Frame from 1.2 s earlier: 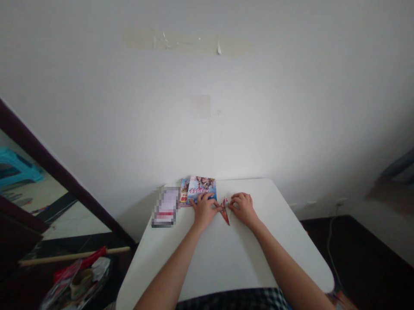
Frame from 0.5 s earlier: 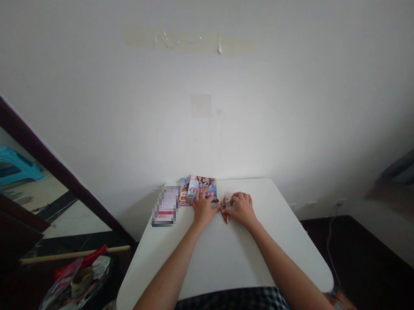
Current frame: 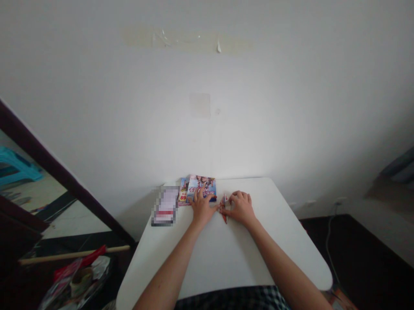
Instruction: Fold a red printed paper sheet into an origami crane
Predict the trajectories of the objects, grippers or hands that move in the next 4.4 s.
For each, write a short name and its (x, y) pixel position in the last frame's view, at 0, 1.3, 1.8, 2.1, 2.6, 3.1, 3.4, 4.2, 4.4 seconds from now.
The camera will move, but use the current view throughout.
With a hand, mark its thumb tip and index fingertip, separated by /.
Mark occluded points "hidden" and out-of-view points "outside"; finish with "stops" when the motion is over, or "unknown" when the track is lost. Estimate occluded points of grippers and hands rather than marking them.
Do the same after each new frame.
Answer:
red printed origami paper: (224, 208) (225, 209) (225, 210) (226, 212) (225, 213) (225, 214) (224, 215) stops
left hand: (218, 206)/(215, 198) (218, 205)/(218, 202) (219, 205)/(219, 205) (221, 207)/(220, 207) (220, 205)/(220, 205) (220, 206)/(220, 207) (220, 205)/(221, 205) (222, 209)/(223, 209) (222, 209)/(223, 209)
right hand: (222, 211)/(230, 205) (230, 203)/(230, 204) stops

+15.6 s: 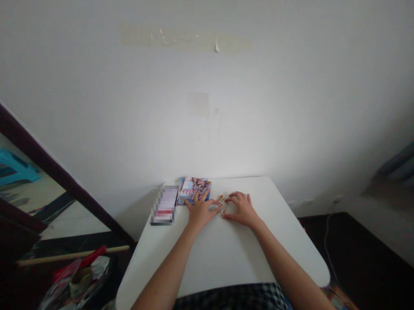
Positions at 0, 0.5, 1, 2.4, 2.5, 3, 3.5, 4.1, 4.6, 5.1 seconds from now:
right hand: (224, 217)/(225, 202) (226, 210)/(226, 202) (224, 216)/(226, 202) (228, 204)/(226, 201) (228, 203)/(227, 202) (226, 202)/(227, 203) stops

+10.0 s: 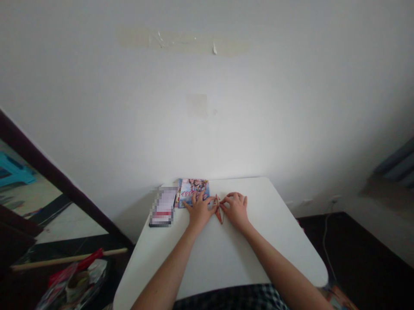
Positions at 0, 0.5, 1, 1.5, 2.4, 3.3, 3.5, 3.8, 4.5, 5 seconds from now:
red printed origami paper: (219, 210) (218, 210) (218, 210) (218, 208) (228, 199) (223, 202) stops
right hand: (222, 205)/(222, 204) (224, 204)/(222, 203) (225, 205)/(223, 201) (225, 205)/(224, 199) (232, 197)/(233, 198) (224, 204)/(224, 204) (227, 203)/(224, 203) (228, 202)/(224, 201) (227, 206)/(224, 203) (227, 206)/(224, 203)

